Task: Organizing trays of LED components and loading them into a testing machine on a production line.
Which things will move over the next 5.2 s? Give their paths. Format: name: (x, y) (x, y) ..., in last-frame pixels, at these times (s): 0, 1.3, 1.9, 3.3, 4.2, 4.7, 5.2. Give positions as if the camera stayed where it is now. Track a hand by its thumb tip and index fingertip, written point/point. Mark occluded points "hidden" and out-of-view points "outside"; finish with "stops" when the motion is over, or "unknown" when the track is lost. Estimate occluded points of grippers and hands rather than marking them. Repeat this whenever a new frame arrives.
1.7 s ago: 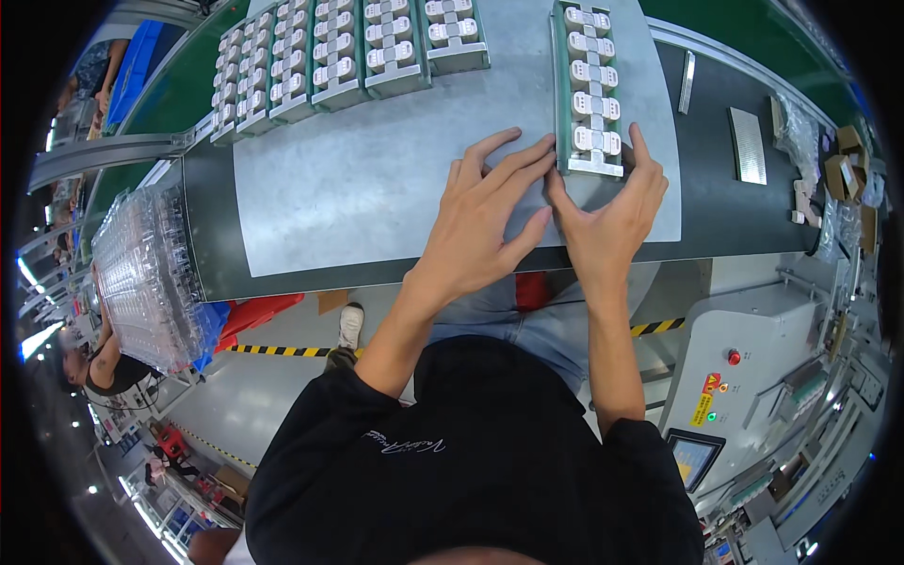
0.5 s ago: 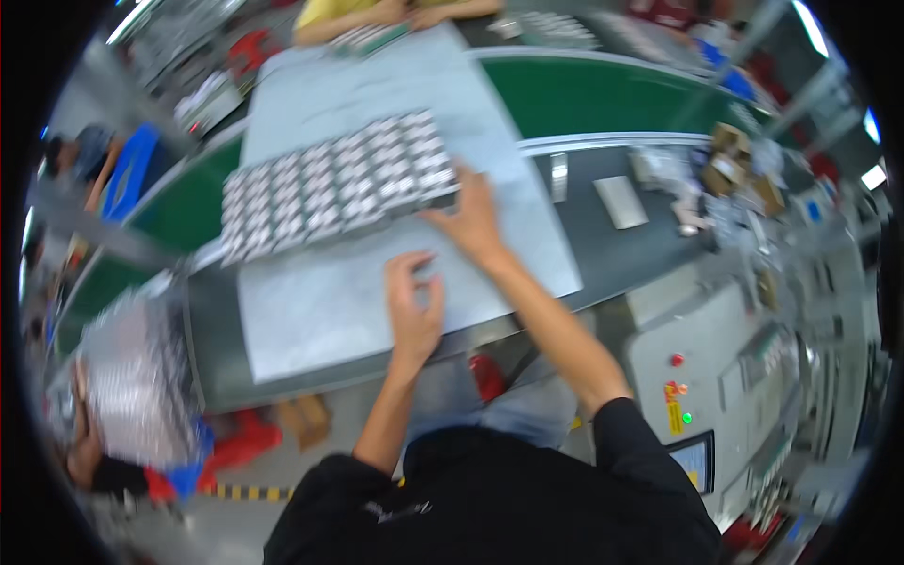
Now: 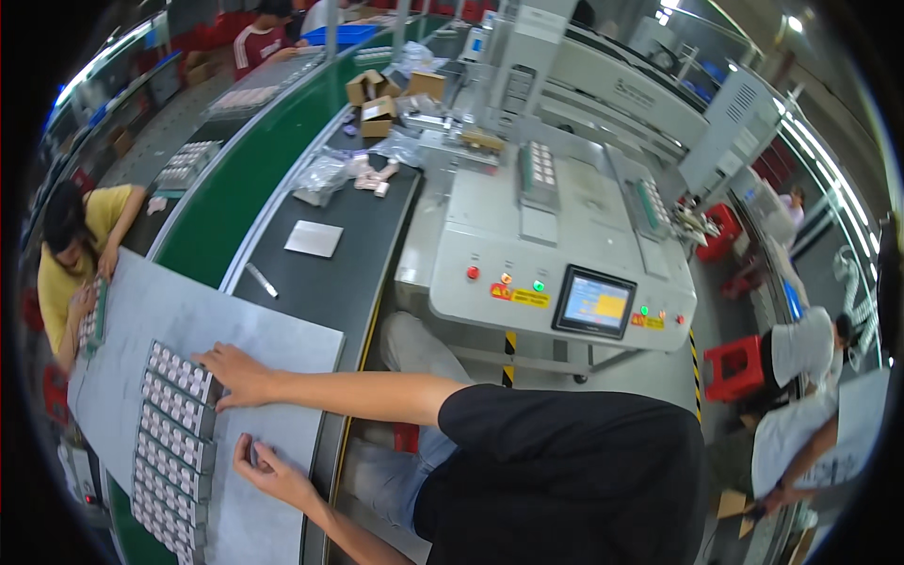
right hand: (224, 414)/(194, 356) (217, 407)/(196, 356) (221, 408)/(199, 359) (217, 413)/(199, 359) (211, 415)/(208, 369) stops

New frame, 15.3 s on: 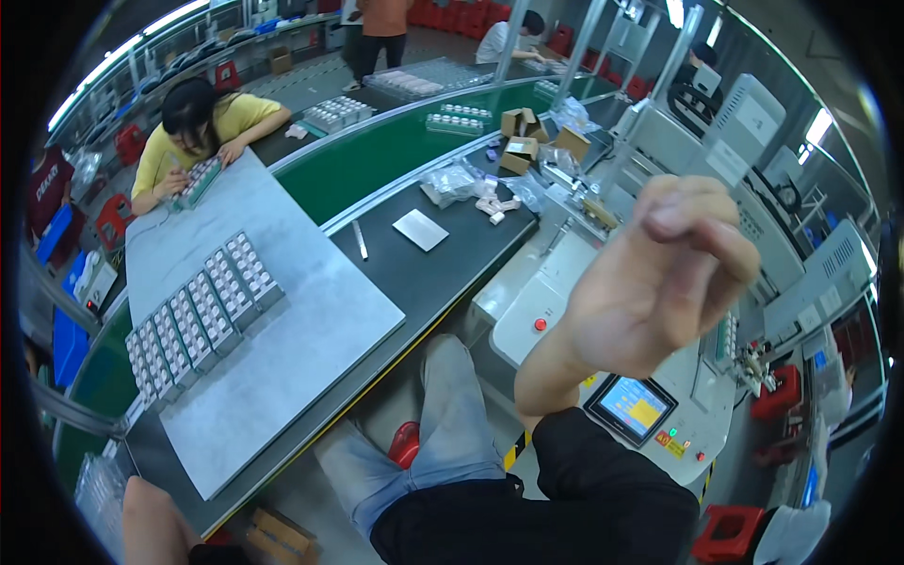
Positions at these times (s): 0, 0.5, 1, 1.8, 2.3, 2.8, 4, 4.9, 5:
metal tray of white LED components with green edges: hidden hidden (635, 282) (635, 282) (635, 282) (635, 282) (641, 297) (601, 381) (592, 376)
right hand: (680, 278)/(707, 226) (629, 281)/(641, 255) (448, 349)/(445, 344) (461, 403)/(497, 378) (461, 403)/(498, 377) (460, 402)/(497, 377) (627, 322)/(662, 318) (571, 404)/(610, 410) (557, 404)/(599, 405)

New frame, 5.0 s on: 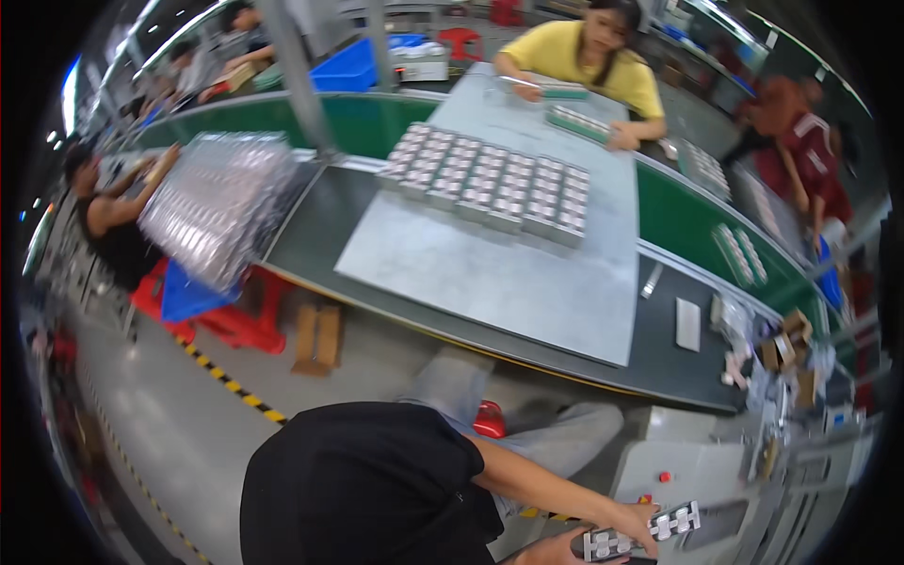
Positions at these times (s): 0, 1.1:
metal tray of white LED components with green edges: (640, 533) (365, 136)
left hand: (652, 548)/(660, 526) (376, 131)/(358, 134)
right hand: (606, 521)/(623, 554) (583, 378)/(614, 362)

